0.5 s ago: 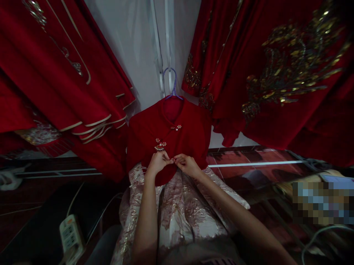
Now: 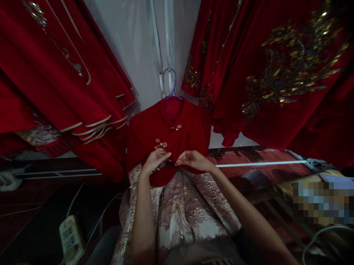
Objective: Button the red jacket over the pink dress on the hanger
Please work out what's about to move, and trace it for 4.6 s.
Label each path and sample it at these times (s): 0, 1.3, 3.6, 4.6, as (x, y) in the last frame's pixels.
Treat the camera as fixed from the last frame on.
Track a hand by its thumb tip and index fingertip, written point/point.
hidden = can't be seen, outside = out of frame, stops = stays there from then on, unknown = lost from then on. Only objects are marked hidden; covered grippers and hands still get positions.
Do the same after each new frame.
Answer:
red jacket with ornate clasps: (169, 140) (172, 142) (138, 168) (139, 167)
pink brocade dress: (179, 208) (179, 208) (179, 190) (179, 193)
purple wire hanger: (174, 95) (174, 95) (173, 104) (176, 104)
left hand: (171, 155)/(168, 152) (180, 130)/(180, 127) (142, 155)/(143, 148) (136, 128)/(138, 130)
right hand: (179, 161)/(178, 161) (195, 172)/(191, 171) (208, 116)/(210, 124) (206, 155)/(205, 154)

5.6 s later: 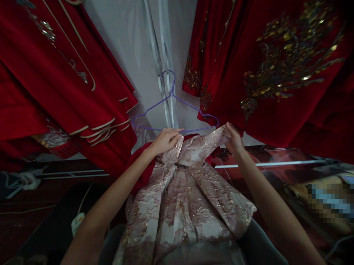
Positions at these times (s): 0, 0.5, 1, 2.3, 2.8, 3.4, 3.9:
left hand: (180, 136)/(182, 140) (180, 135)/(183, 135) (151, 123)/(152, 127) (135, 121)/(137, 125) (135, 127)/(136, 131) (150, 114)/(152, 113) (147, 144)/(144, 143)
right hand: (225, 123)/(225, 128) (202, 113)/(206, 114) (198, 111)/(202, 111) (197, 104)/(199, 110) (198, 104)/(199, 110) (191, 103)/(191, 104) (194, 104)/(192, 103)

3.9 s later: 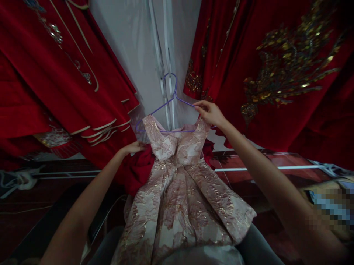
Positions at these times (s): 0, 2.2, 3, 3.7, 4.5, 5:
red jacket with ornate clasps: (142, 164) (150, 139) (157, 139) (171, 148) (172, 145) (171, 138)
pink brocade dress: (183, 191) (184, 205) stops
purple wire hanger: (175, 106) (174, 98) stops
left hand: (147, 145)/(145, 144) (154, 115)/(154, 117) (158, 118)/(157, 119) (160, 124)/(158, 121) (170, 138)/(167, 134) (175, 140)/(175, 134)
right hand: (195, 107)/(193, 105) (177, 125)/(181, 122) (223, 113)/(222, 109) (174, 129)/(181, 129) (177, 139)/(177, 132) (178, 135)/(180, 132)

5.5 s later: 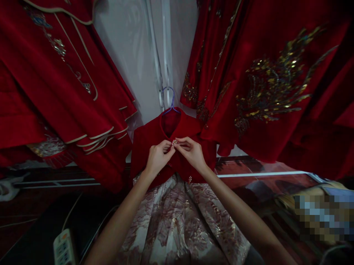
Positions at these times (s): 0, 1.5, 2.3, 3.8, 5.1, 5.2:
left hand: (175, 148)/(175, 146) (178, 147)/(176, 148) (180, 150)/(180, 145) (160, 158)/(158, 153) (159, 154)/(159, 150) (160, 154)/(160, 150)
right hand: (176, 146)/(177, 141) (177, 143)/(177, 140) (199, 156)/(196, 149) (177, 167)/(174, 162) (164, 153)/(161, 152) (164, 153)/(162, 151)

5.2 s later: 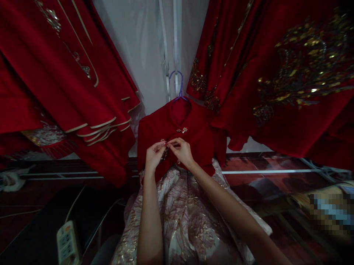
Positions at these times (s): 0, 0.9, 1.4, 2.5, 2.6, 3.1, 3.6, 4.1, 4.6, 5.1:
left hand: (166, 147)/(165, 143) (164, 146)/(163, 143) (172, 166)/(169, 166) (168, 166)/(168, 161) (171, 167)/(169, 162) (172, 168)/(173, 164) (172, 164)/(173, 163) (172, 165)/(174, 162) (173, 166)/(176, 166) (173, 165)/(175, 163)
right hand: (170, 145)/(168, 144) (170, 143)/(167, 142) (179, 166)/(178, 165) (180, 169)/(179, 163) (178, 173)/(179, 165) (180, 168)/(181, 167) (183, 167)/(179, 164) (180, 170)/(180, 165) (178, 164)/(177, 161) (177, 163)/(174, 160)

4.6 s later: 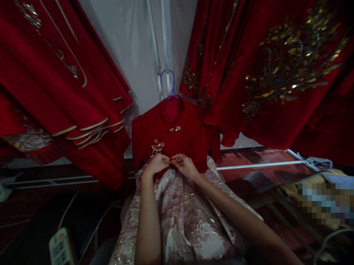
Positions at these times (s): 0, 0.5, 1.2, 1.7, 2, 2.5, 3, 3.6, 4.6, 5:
left hand: (169, 165)/(172, 164) (168, 163)/(170, 161) (166, 165)/(165, 159) (170, 164)/(167, 161) (171, 162)/(167, 161) (173, 167)/(170, 165) (160, 146)/(161, 145) (163, 146)/(162, 147) (179, 132)/(180, 133) (167, 127)/(168, 120)
right hand: (173, 162)/(172, 159) (172, 161)/(169, 158) (182, 164)/(180, 157) (175, 174)/(171, 162) (174, 174)/(172, 161) (174, 173)/(174, 163) (184, 166)/(184, 161) (177, 172)/(179, 167) (201, 170)/(207, 166) (179, 135)/(178, 131)

